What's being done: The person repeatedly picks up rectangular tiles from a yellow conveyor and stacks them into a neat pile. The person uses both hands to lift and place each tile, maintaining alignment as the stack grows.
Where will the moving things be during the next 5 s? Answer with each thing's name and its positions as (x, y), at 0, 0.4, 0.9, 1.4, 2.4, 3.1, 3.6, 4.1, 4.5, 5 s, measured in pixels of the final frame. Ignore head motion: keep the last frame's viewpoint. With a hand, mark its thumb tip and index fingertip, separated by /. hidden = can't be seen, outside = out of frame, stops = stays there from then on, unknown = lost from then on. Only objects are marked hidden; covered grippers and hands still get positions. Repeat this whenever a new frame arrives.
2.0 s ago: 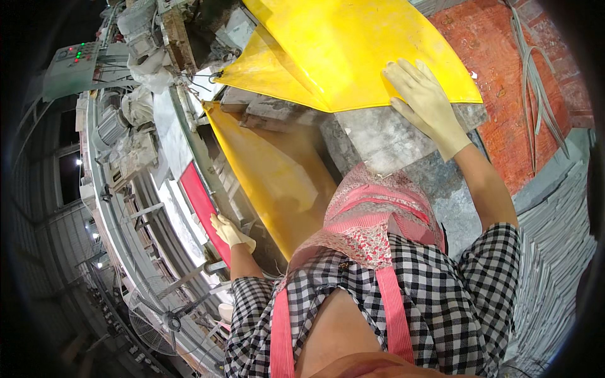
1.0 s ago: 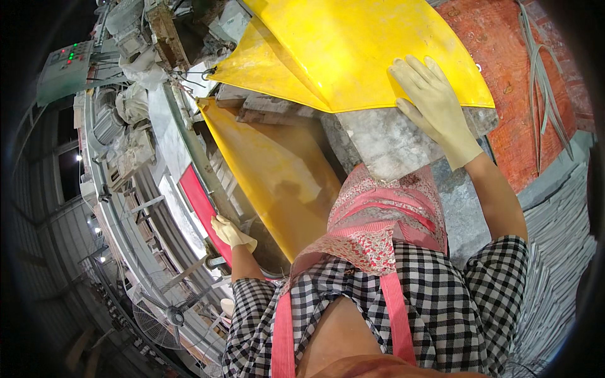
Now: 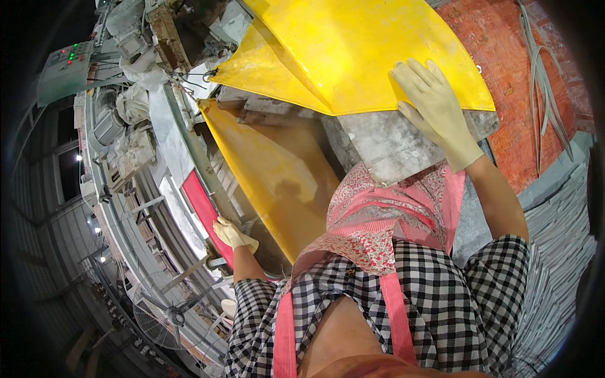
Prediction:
left hand: (218, 218)/(216, 219) (220, 218)/(217, 221) (221, 220)/(221, 223) (219, 224)/(219, 225) (227, 225)/(218, 224) (231, 225)/(219, 223) (229, 221)/(218, 221) (232, 215)/(220, 217) stops
right hand: (405, 102)/(399, 72) (410, 103)/(404, 73) (413, 105)/(405, 74) (413, 110)/(404, 78) (438, 120)/(425, 86) (441, 119)/(434, 84) (433, 117)/(425, 84) (432, 111)/(424, 80) unknown

